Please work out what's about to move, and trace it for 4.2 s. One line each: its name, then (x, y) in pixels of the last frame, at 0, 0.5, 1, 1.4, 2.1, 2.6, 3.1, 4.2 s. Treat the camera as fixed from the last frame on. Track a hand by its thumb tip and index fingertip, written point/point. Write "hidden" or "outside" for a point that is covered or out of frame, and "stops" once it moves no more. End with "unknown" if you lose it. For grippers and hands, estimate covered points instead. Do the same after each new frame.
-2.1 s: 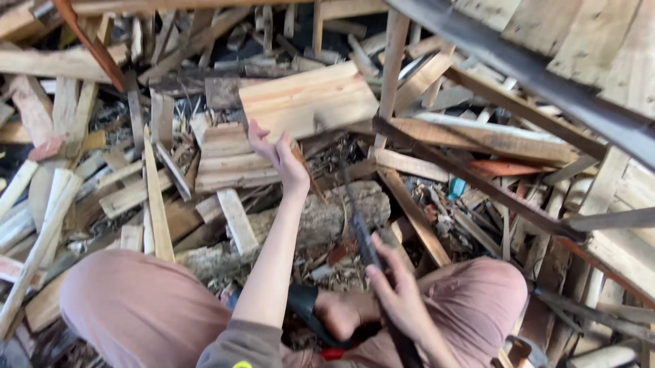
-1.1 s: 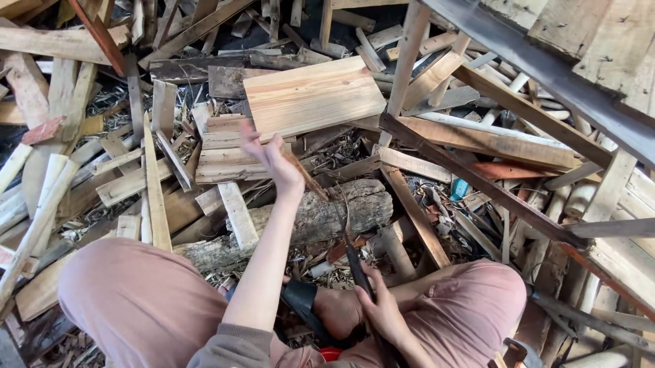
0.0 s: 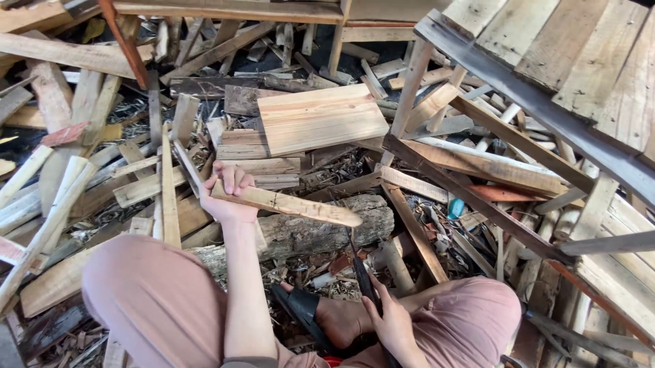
short wooden slat: (287, 204) (321, 246) (308, 261) (332, 240) (404, 277) (316, 188) (305, 195) (341, 187)
long-handled hooked machete: (361, 272) (360, 278) (360, 278) (360, 278) (360, 278) (364, 271) (375, 273) (381, 277)
left hand: (215, 174)/(215, 169) (242, 168)/(240, 159) (224, 166)/(215, 169) (272, 177)/(269, 170) (381, 287)/(407, 271) (334, 198)/(321, 174) (274, 169)/(302, 162) (350, 143)/(358, 158)
right hand: (364, 301)/(374, 277) (366, 308)/(372, 262) (369, 329)/(366, 296) (380, 299)/(387, 282) (416, 286)/(432, 262) (361, 300)/(373, 274) (373, 294)/(371, 290) (376, 300)/(383, 265)

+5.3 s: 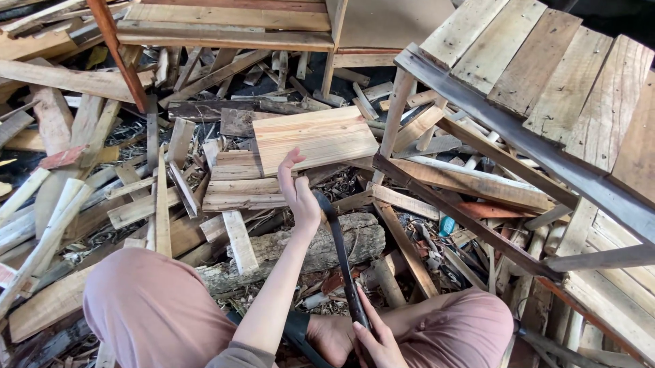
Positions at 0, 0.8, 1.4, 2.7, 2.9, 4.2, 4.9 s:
short wooden slat: hidden hidden (318, 198) (318, 203) (316, 202) (323, 209) (326, 211)
long-handled hooked machete: (350, 286) (352, 280) (351, 281) (349, 277) (350, 273) (353, 275) (371, 252)
left hand: (305, 183)/(307, 158) (303, 168)/(283, 139) (301, 162)/(274, 136) (304, 158)/(274, 137) (300, 161)/(273, 138) (309, 162)/(288, 152) (313, 159)/(296, 148)
right hand: (356, 328)/(360, 288) (356, 319)/(359, 284) (352, 312)/(356, 279) (353, 310)/(356, 281) (359, 308)/(355, 284) (353, 308)/(358, 285) (367, 292)/(373, 263)

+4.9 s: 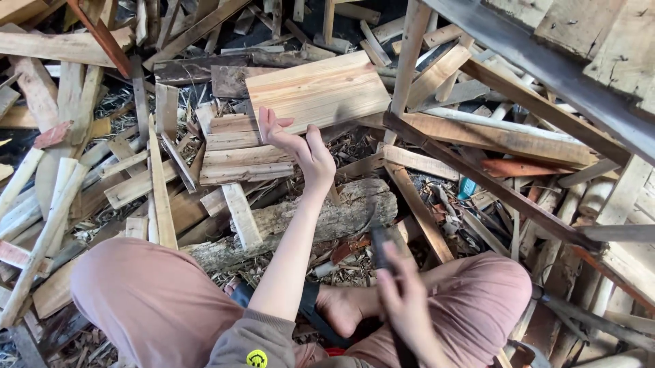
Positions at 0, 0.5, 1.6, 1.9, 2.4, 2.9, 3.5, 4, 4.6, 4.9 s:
short wooden slat: (331, 190) (324, 182) (324, 181) (318, 174) (323, 182) (320, 180) (318, 179) (315, 178) (313, 176) (314, 168)
long-handled hooked machete: (381, 243) (376, 240) (358, 262) (358, 257) (382, 244) (387, 242) (358, 259) (357, 259) (406, 214) (357, 253)
left hand: (313, 129)/(292, 118) (306, 125)/(284, 109) (306, 125)/(290, 112) (294, 123)/(294, 102) (296, 128)/(307, 127) (289, 124)/(303, 122) (293, 122)/(306, 119) (285, 125)/(300, 120) (282, 123)/(299, 124) (288, 118)/(301, 119)
right hand: (379, 275)/(385, 244) (381, 273)/(382, 241) (360, 283)/(365, 266) (368, 275)/(363, 261) (384, 272)/(386, 244) (390, 278)/(393, 243) (371, 277)/(364, 257) (357, 283)/(366, 261) (407, 261)/(422, 221) (361, 275)/(366, 253)

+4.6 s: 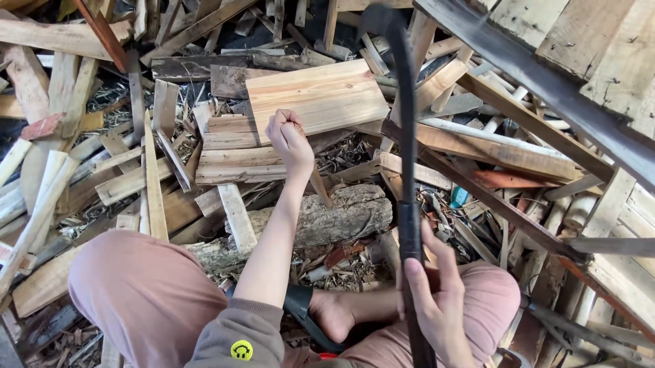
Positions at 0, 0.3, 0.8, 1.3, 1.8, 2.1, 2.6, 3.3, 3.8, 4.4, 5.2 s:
long-handled hooked machete: (408, 220) (354, 256) (369, 237) (356, 263) (366, 238) (401, 221) (360, 252) (353, 255) (397, 208) (352, 260) (357, 257)
left hand: (288, 124)/(304, 126) (294, 119)/(307, 121) (287, 121)/(300, 122) (290, 120)/(304, 121) (292, 122)/(305, 123) (288, 120)/(302, 121) (290, 114)/(305, 116) (308, 111)/(321, 111) (298, 111)/(310, 113) (291, 114)/(301, 114) (282, 118)/(291, 118)
right hand: (408, 265)/(423, 227) (357, 278)/(362, 256) (354, 311)/(349, 289) (352, 309)/(344, 284) (370, 266)/(371, 238) (396, 253)/(403, 224) (368, 273)/(365, 249) (366, 274)/(361, 257) (399, 244)/(408, 206) (359, 271)/(355, 288) (358, 279)/(372, 280)

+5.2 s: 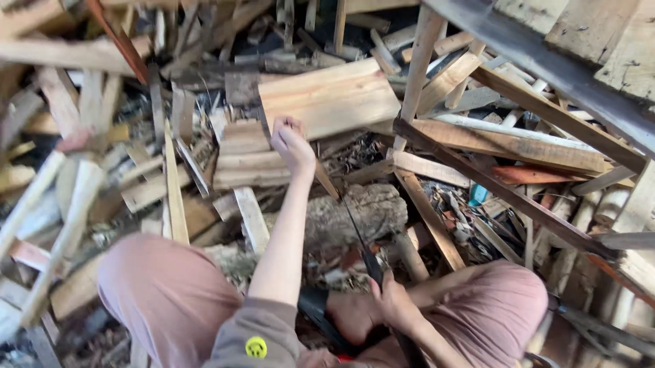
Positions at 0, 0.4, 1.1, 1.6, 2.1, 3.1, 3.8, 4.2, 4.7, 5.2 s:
short wooden slat: (318, 170) (314, 168) (315, 170) (303, 170) (307, 169) (321, 245) (304, 232) (272, 239) (271, 266) (272, 277)
long-handled hooked machete: (369, 260) (364, 258) (368, 258) (363, 252) (367, 264) (357, 274) (357, 274) (371, 265) (372, 270) (367, 268)
left hand: (288, 125)/(297, 124) (285, 131)/(292, 127) (279, 127)/(291, 128) (263, 136)/(272, 134) (267, 130)/(276, 127) (237, 162)/(236, 173) (228, 157)/(245, 173) (186, 195)/(195, 199) (200, 190)/(197, 182) (198, 204)/(193, 186)
right hand: (370, 281)/(385, 283) (371, 276)/(365, 293) (367, 275)/(379, 280) (364, 268)/(367, 288) (371, 280)/(380, 289) (428, 271)/(371, 270) (378, 305)/(370, 277) (363, 303)/(387, 267) (369, 301)/(380, 286) (373, 280)/(377, 259)

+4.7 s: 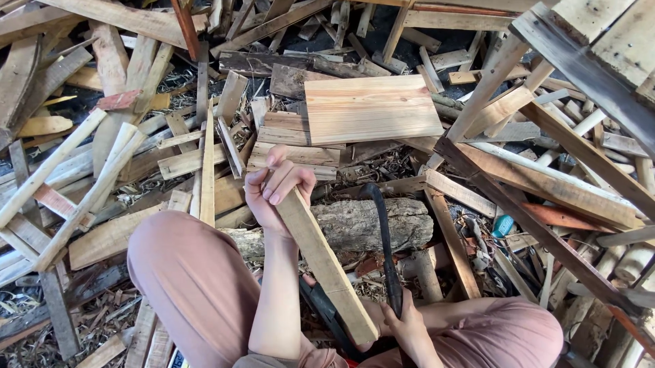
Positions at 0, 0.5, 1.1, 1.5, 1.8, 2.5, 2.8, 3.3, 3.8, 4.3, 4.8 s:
short wooden slat: (320, 258) (323, 269) (389, 268) (416, 251) (410, 260) (411, 254) (412, 255) (359, 220) (359, 206) (366, 202) (359, 197)
long-handled hooked machete: (392, 278) (394, 275) (405, 288) (415, 302) (415, 302) (415, 302) (415, 302) (415, 302) (422, 288) stops
left hand: (264, 171)/(263, 163) (262, 185)/(261, 167) (395, 206)/(401, 206) (418, 242)/(426, 221) (426, 244)/(439, 230) (430, 218)/(448, 237) (439, 223)/(454, 245) (313, 175)/(367, 159) (346, 171)/(366, 175) (366, 174)/(371, 168) (337, 167)/(348, 163)
right hand: (384, 308)/(396, 295) (396, 288)/(404, 268) (404, 257)/(389, 244) (430, 270)/(431, 251) (428, 273)/(425, 273) (401, 279)/(402, 278) (406, 280)/(403, 279) (455, 253)/(453, 249) (410, 262)/(417, 257) (415, 269)/(406, 256) (411, 265)/(403, 249)

